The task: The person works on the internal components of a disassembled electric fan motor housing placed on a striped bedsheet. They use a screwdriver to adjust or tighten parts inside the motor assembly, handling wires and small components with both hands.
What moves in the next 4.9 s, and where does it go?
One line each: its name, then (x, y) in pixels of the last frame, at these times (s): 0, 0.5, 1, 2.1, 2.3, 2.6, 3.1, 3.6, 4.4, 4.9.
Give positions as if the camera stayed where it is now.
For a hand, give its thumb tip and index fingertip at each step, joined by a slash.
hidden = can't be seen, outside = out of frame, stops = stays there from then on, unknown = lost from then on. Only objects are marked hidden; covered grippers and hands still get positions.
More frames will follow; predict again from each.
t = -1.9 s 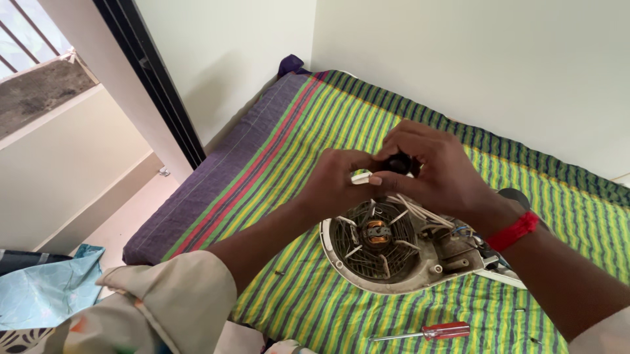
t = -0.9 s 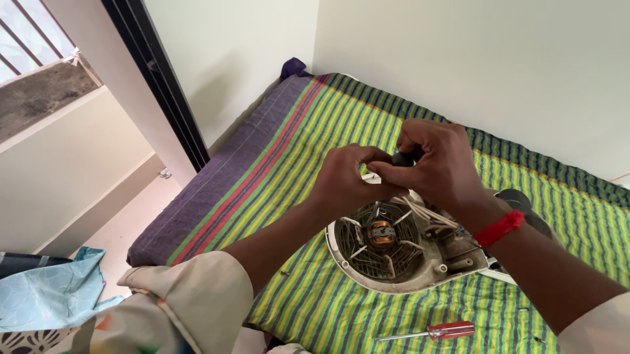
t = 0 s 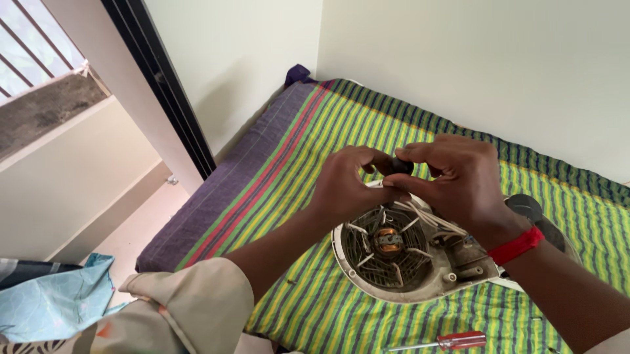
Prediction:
left hand: (404, 196)/(391, 171) (398, 189)/(393, 165) (395, 206)/(390, 177) (401, 193)/(393, 133) (402, 201)/(398, 148) (412, 196)/(403, 153) (398, 190)/(378, 119) (411, 200)/(398, 127) (406, 183)/(378, 99) (422, 192)/(413, 122)
right hand: (393, 179)/(402, 152) (393, 177)/(387, 152) (401, 181)/(395, 158) (403, 173)/(393, 151) (400, 174)/(403, 153) (391, 176)/(411, 161) (401, 176)/(389, 150) (408, 174)/(406, 146) (414, 165)/(403, 142) (404, 171)/(417, 155)

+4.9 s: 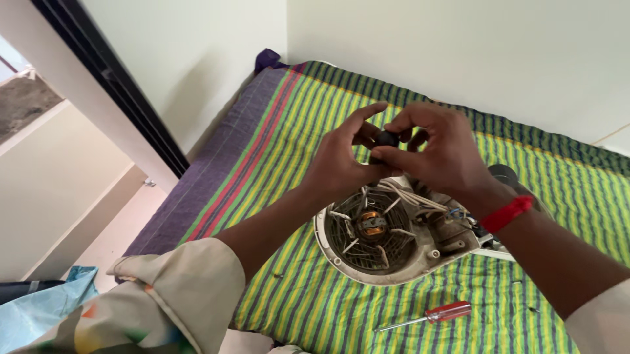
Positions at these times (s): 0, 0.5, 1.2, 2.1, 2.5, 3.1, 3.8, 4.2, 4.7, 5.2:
black-handled screwdriver: (381, 151) (379, 153) (376, 163) (379, 171) (383, 173) (389, 174) (401, 165) stops
left hand: (400, 172)/(386, 101) (394, 169)/(359, 83) (382, 199)/(373, 126) (326, 219)/(320, 192) (326, 214)/(335, 210) (337, 217)/(344, 213) (401, 195)/(403, 170) (396, 193)/(405, 171) (398, 199)/(409, 168) (391, 186)/(408, 108)
right hand: (381, 153)/(393, 135) (383, 158)/(374, 133) (382, 154)/(378, 131) (390, 161)/(388, 142) (393, 164)/(395, 140) (393, 167)/(403, 142) (384, 169)/(411, 147) (400, 175)/(399, 141) (403, 173)/(407, 141) (394, 174)/(404, 143)

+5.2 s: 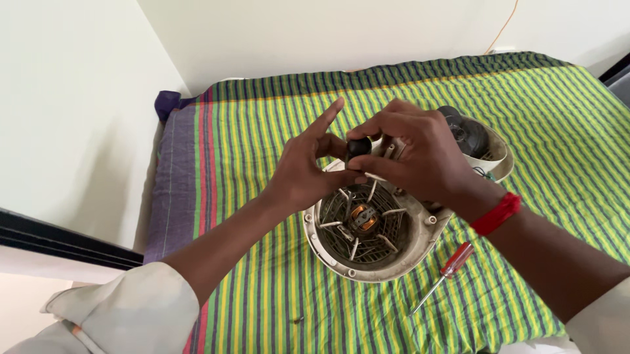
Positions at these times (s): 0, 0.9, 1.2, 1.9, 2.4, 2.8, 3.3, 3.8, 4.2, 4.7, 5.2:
black-handled screwdriver: (356, 155) (361, 163) (368, 158) (351, 155) (341, 159) (346, 162) (350, 166) (359, 161) (385, 148) (423, 143) (424, 144)
white plastic motor housing: (403, 197) (403, 197) (403, 197) (403, 197) (403, 197) (403, 197) (403, 197) (406, 191) (428, 180) (458, 172) (460, 173)
left hand: (358, 177)/(339, 96) (370, 194)/(360, 125) (360, 183)/(355, 105) (360, 186)/(347, 115) (357, 181)/(335, 111) (354, 181)/(325, 105) (315, 195)/(296, 199) (324, 229)/(320, 206) (344, 216)/(342, 195) (372, 210)/(366, 191) (372, 213)/(366, 194)
right hand: (358, 167)/(354, 134) (356, 185)/(360, 149) (354, 185)/(353, 150) (341, 173)/(335, 140) (346, 168)/(320, 138) (344, 174)/(318, 147) (346, 162)/(325, 130) (364, 162)/(348, 130) (393, 148)/(395, 113) (429, 139)/(433, 111) (427, 141)/(434, 116)

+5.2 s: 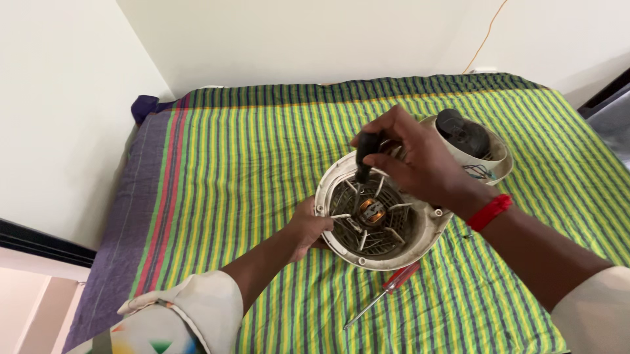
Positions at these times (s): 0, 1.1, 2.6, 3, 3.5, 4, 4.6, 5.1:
black-handled screwdriver: (365, 160) (392, 162) (384, 155) (379, 154) (391, 154) stops
white plastic motor housing: (411, 190) (429, 186) (436, 188) stops
left hand: (333, 225)/(332, 205) (343, 222)/(334, 195) (390, 175)/(377, 104) (384, 172)/(368, 107) (404, 174)/(387, 120) (389, 175)/(369, 108) (400, 177)/(388, 120) (393, 175)/(363, 94)
right hand: (369, 157)/(374, 134) (391, 160)/(396, 135) (393, 159)/(379, 137) (387, 156)/(372, 135) (393, 168)/(388, 137) (395, 165)/(373, 146) (383, 165)/(387, 136) (396, 162)/(374, 137)

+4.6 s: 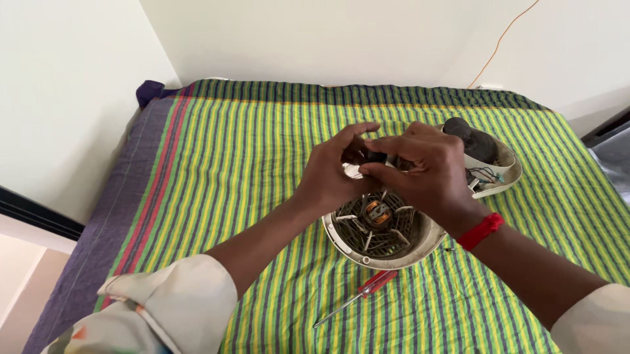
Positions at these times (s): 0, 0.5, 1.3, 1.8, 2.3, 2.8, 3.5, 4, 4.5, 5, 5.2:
black-handled screwdriver: (375, 159) (375, 162) (378, 153) (375, 156) (381, 154) (376, 165) (380, 166) (376, 165) (371, 132) (293, 125) (268, 141)
left hand: (385, 184)/(378, 126) (379, 181)/(356, 98) (383, 170)/(363, 94) (379, 171)/(357, 92) (385, 175)/(384, 157) (355, 201)/(350, 161) (328, 200)/(327, 200) (326, 201)/(325, 199) (349, 194)/(351, 150) (289, 147)/(284, 158) (253, 147)/(252, 165)
right hand: (368, 169)/(374, 141) (381, 168)/(362, 141) (371, 160)/(376, 132) (384, 158)/(364, 134) (386, 160)/(378, 136) (378, 159)/(375, 134) (378, 165)/(374, 143) (372, 164)/(370, 137) (370, 110)/(370, 75) (313, 249)/(309, 250) (267, 298)/(268, 280)

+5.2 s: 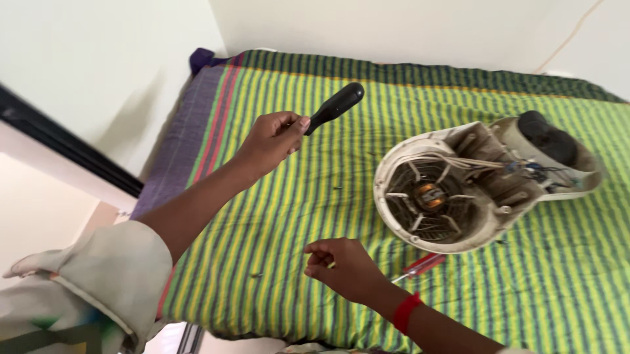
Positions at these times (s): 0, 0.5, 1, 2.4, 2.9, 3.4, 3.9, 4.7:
black-handled screwdriver: (322, 115) (302, 132) (310, 135) (400, 178) (406, 166) (410, 163) (377, 145) (381, 157)
small dark screw: (256, 275) (256, 275) (261, 278) (414, 202) (428, 186) (428, 181) (444, 170) (427, 190)
left hand: (307, 120)/(303, 138) (288, 140)/(294, 153) (297, 144)/(301, 154) (411, 200)/(403, 206) (420, 186)/(413, 194) (421, 183)/(413, 188) (395, 173)/(372, 170) (398, 191)/(376, 181)
right hand: (308, 270)/(308, 253) (262, 291)/(255, 278) (272, 283)/(271, 284) (424, 209)/(419, 205) (439, 191)/(431, 191) (439, 186)/(432, 188) (446, 171)/(451, 171) (428, 194)/(441, 191)

